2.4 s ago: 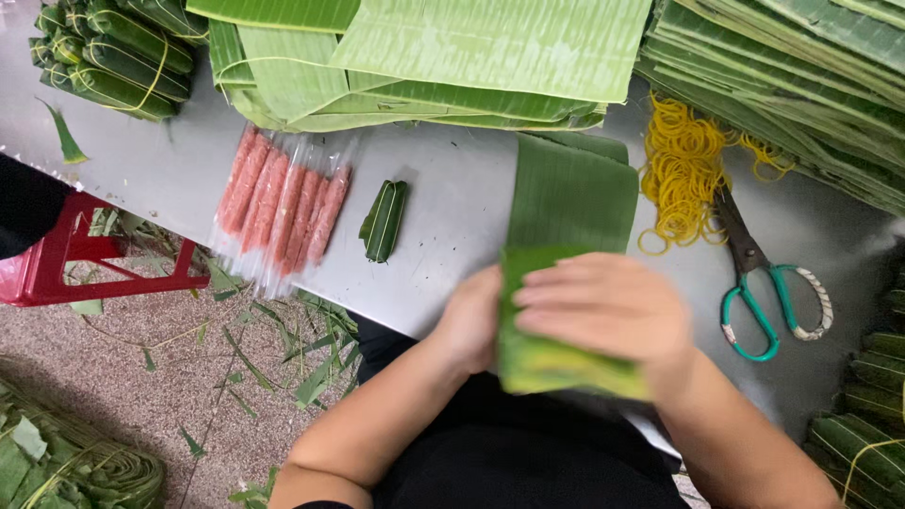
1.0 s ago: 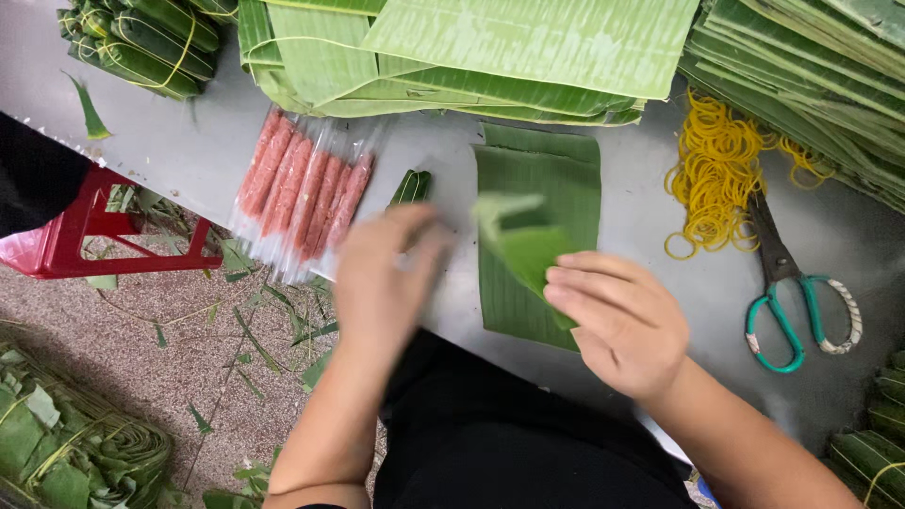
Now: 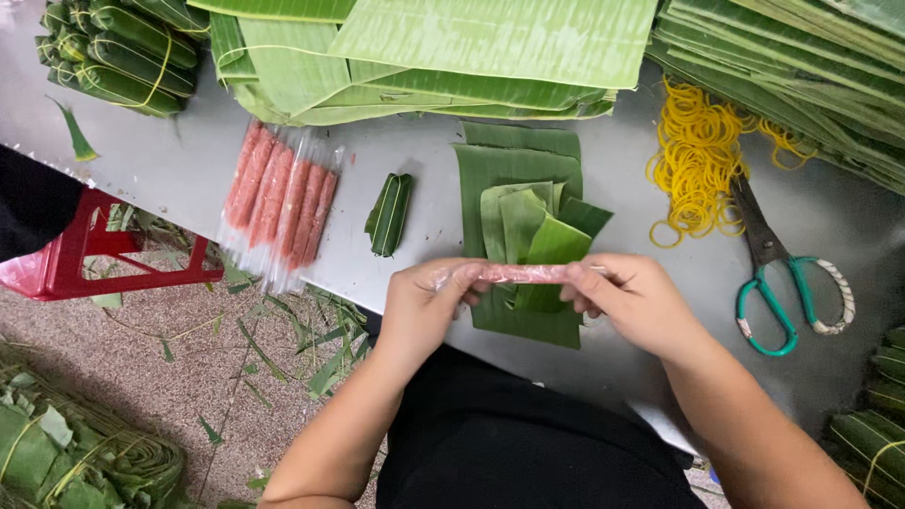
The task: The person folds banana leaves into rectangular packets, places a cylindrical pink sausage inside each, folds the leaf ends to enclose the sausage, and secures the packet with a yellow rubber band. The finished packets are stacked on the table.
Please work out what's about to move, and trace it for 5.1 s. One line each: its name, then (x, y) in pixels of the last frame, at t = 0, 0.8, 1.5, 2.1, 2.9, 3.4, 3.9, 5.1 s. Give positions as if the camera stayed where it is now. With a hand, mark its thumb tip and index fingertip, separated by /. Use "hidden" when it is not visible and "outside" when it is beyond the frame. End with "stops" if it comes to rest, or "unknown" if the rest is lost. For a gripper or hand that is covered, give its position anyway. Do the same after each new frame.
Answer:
folded banana leaf lining: (537, 243) (537, 243) (516, 248) (515, 236) (509, 242) (511, 247) (534, 228) hidden
dark green banana leaf wrapper: (520, 238) (520, 238) (520, 238) (520, 238) (520, 238) (524, 223) (526, 208) (508, 184)
left hand: (475, 268)/(483, 266) (503, 281)/(487, 278) (502, 308)/(505, 286) (513, 290)/(513, 265) (511, 337)/(524, 316) (520, 301)/(525, 272) (522, 251)/(519, 231) (498, 213)/(496, 169)
right hand: (571, 273)/(562, 293) (555, 277)/(568, 279) (546, 290)/(539, 266) (539, 289)/(532, 256) (544, 278)/(528, 247) (557, 318)/(532, 261) (545, 287)/(538, 251) (524, 212)/(518, 169)

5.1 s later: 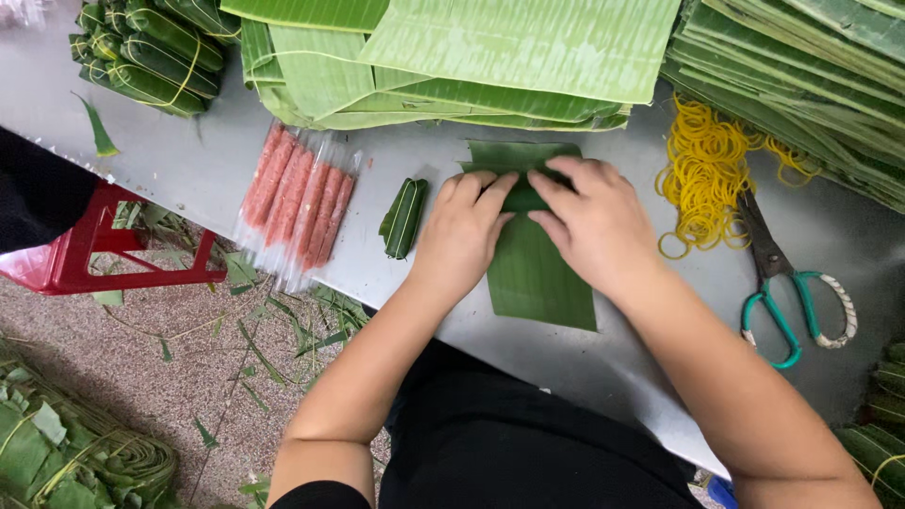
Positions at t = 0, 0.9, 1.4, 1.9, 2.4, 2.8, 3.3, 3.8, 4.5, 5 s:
dark green banana leaf wrapper: (523, 192) (532, 289) (526, 312) (546, 332) (557, 317) (555, 332) (542, 319) (523, 306) (538, 297) (426, 226)
yellow rubber band: (673, 245) (673, 245) (673, 245) (673, 245) (673, 245) (673, 245) (671, 246) (565, 270) (529, 329) (496, 302)
left hand: (512, 220)/(512, 177) (536, 326)/(532, 238) (529, 327)/(541, 267) (505, 313)/(571, 319) (545, 367)/(548, 257) (545, 366)/(545, 278) (557, 374)/(523, 260) (492, 367)/(551, 252) (525, 357)/(535, 240) (462, 291)/(473, 203)
right hand: (537, 220)/(533, 178) (536, 352)/(526, 272) (539, 329)/(519, 279) (524, 332)/(522, 309) (565, 284)/(550, 263) (560, 299)/(547, 282) (677, 249)/(672, 236) (569, 302)/(567, 301) (552, 382)/(558, 379) (568, 395)/(565, 384)

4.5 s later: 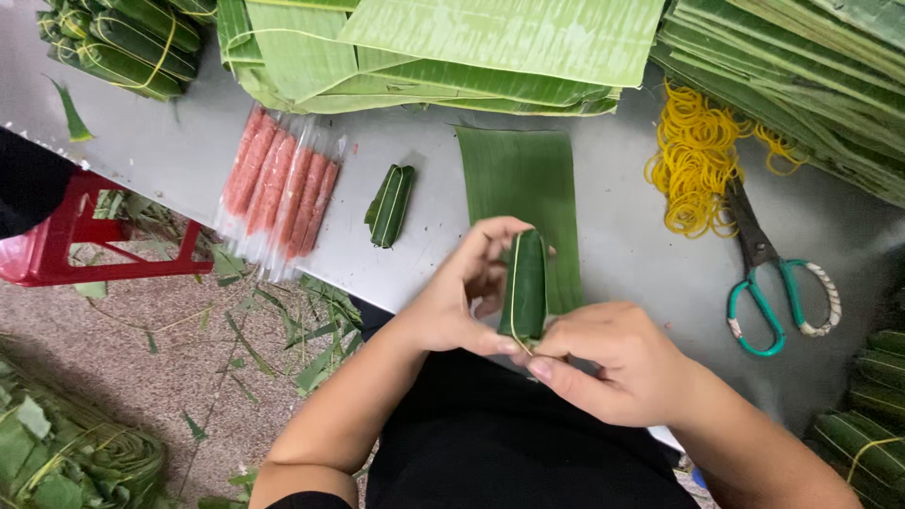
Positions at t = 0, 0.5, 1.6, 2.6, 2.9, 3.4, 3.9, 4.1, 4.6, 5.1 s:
dark green banana leaf wrapper: (525, 286) (409, 214) (505, 335) hidden hidden (409, 218) stops
yellow rubber band: (515, 318) (481, 290) (531, 331) hidden hidden hidden hidden hidden hidden (408, 218)
large pale banana leaf: (502, 35) (502, 35) (502, 35) (520, 138) (532, 150) (471, 176) (498, 183) (364, 196) (329, 191) (102, 238)
left hand: (511, 346)/(521, 228) (446, 279)/(459, 191) (482, 384)/(519, 270) (440, 208)/(456, 184) (427, 218)/(448, 214) (453, 231)/(478, 205) (409, 232)/(417, 240) (390, 208)/(409, 188) (410, 235)/(437, 212) (161, 224)/(185, 206)
right hand: (539, 371)/(545, 368) (555, 384)/(552, 372) (549, 284)/(526, 282) (589, 235)/(576, 238) (608, 227)/(597, 214) (547, 273)/(544, 273) (613, 231)/(600, 221) (606, 245)/(601, 218) (487, 305)/(483, 280) (610, 263)/(601, 265)

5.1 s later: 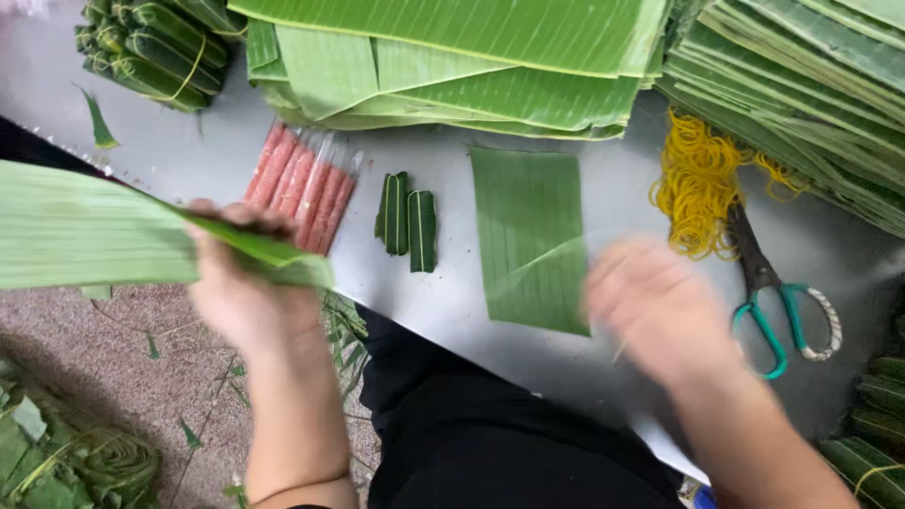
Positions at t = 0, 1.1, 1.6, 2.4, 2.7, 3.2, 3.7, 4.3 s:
large pale banana leaf: (141, 233) (505, 384) (538, 231) (538, 235) stops
pink sausage in plastic: (311, 198) (311, 198) (311, 198) (516, 266) (544, 273) stops
left hand: (193, 223)/(216, 207) (531, 350)/(531, 336) (399, 237)/(379, 212) (489, 264)/(502, 248) (506, 275)/(495, 283) (526, 311)/(538, 273) (521, 314)/(534, 278) (529, 317)/(538, 277)
right hand: (622, 276)/(614, 278) (519, 325)/(551, 318) (570, 289)/(553, 263) (563, 286)/(552, 285) (582, 277)/(594, 288) (565, 312)/(551, 274) (569, 326)/(547, 278) (563, 316)/(552, 283)

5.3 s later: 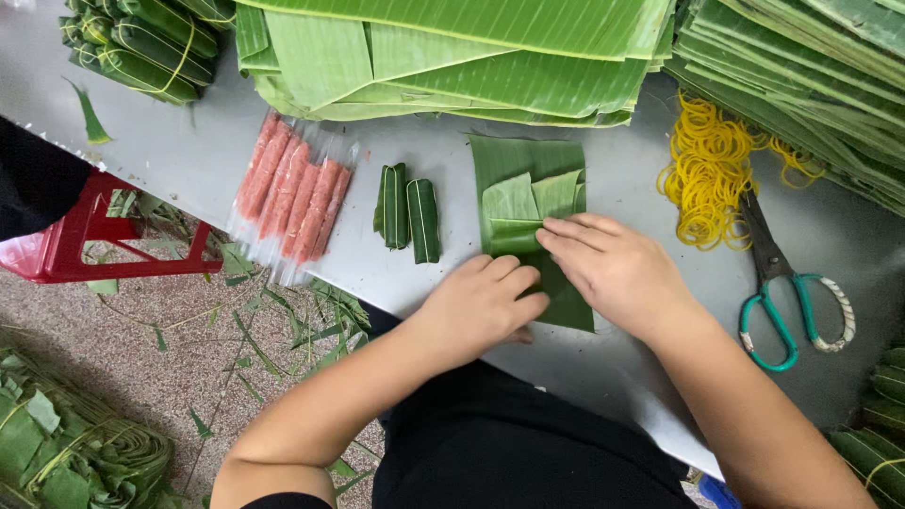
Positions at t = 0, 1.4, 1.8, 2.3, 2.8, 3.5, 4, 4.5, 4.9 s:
dark green banana leaf wrapper: (532, 233) (527, 222) (534, 214) (531, 195) (529, 261) (520, 311) (530, 290) (550, 340) (550, 321)
large pale banana leaf: (529, 215) (536, 239) (534, 231) hidden hidden hidden hidden hidden hidden
left hand: (523, 326)/(537, 299) (533, 302)/(537, 275) (529, 262)/(531, 231) (521, 232)/(518, 187) (531, 284)/(531, 235) (533, 316)/(536, 263) (530, 332)/(535, 252) (510, 325)/(571, 305) (529, 369)/(552, 266)
right hand: (562, 260)/(547, 235) (555, 301)/(551, 273) (555, 279)/(547, 247) (559, 235)/(543, 201) (565, 266)/(553, 215) (529, 364)/(514, 285) (537, 336)/(524, 271) (511, 338)/(516, 316) (563, 271)/(545, 258)

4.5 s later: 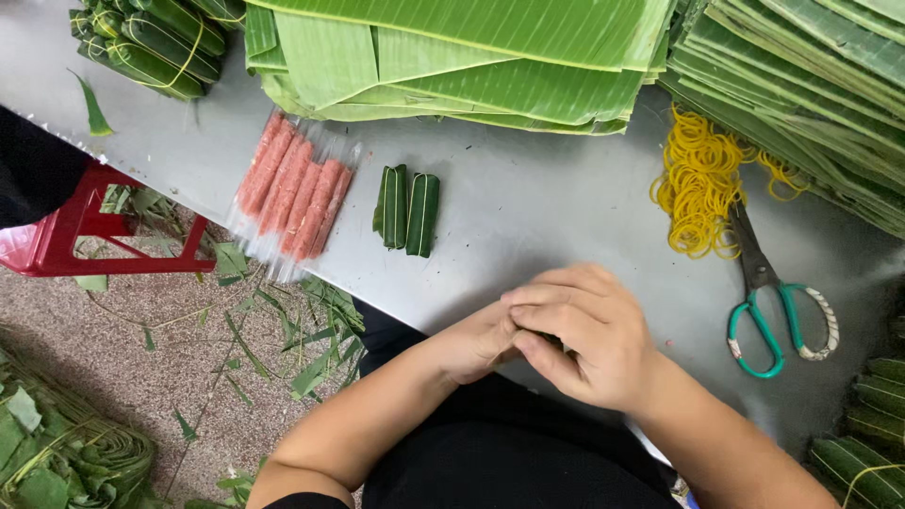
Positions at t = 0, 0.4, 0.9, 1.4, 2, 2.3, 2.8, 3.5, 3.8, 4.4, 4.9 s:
dark green banana leaf wrapper: (552, 341) (551, 322) (566, 313) (560, 317) (544, 299) (496, 298) (535, 307) (522, 267) (442, 199) (528, 262) (517, 328)
yellow rubber band: hidden hidden hidden hidden (624, 220) (544, 287) (553, 267) (504, 285) (502, 270) (557, 286) (549, 319)
left hand: (512, 326)/(570, 308) (528, 370)/(553, 269) (561, 365)/(559, 261) (561, 371)/(554, 259) (542, 364)/(540, 239) (469, 348)/(525, 241) (526, 360)/(528, 249) (507, 322)/(547, 227) (476, 253)/(461, 170) (557, 310)/(505, 203) (505, 412)/(542, 269)
right hand: (514, 338)/(519, 316) (564, 274)/(546, 261) (593, 258)/(561, 262) (708, 187)/(717, 175) (639, 238)/(642, 234) (555, 279)/(547, 278) (576, 287)/(559, 288) (531, 325)/(529, 325) (547, 364)/(527, 342) (550, 315)/(526, 275) (564, 276)/(537, 290)

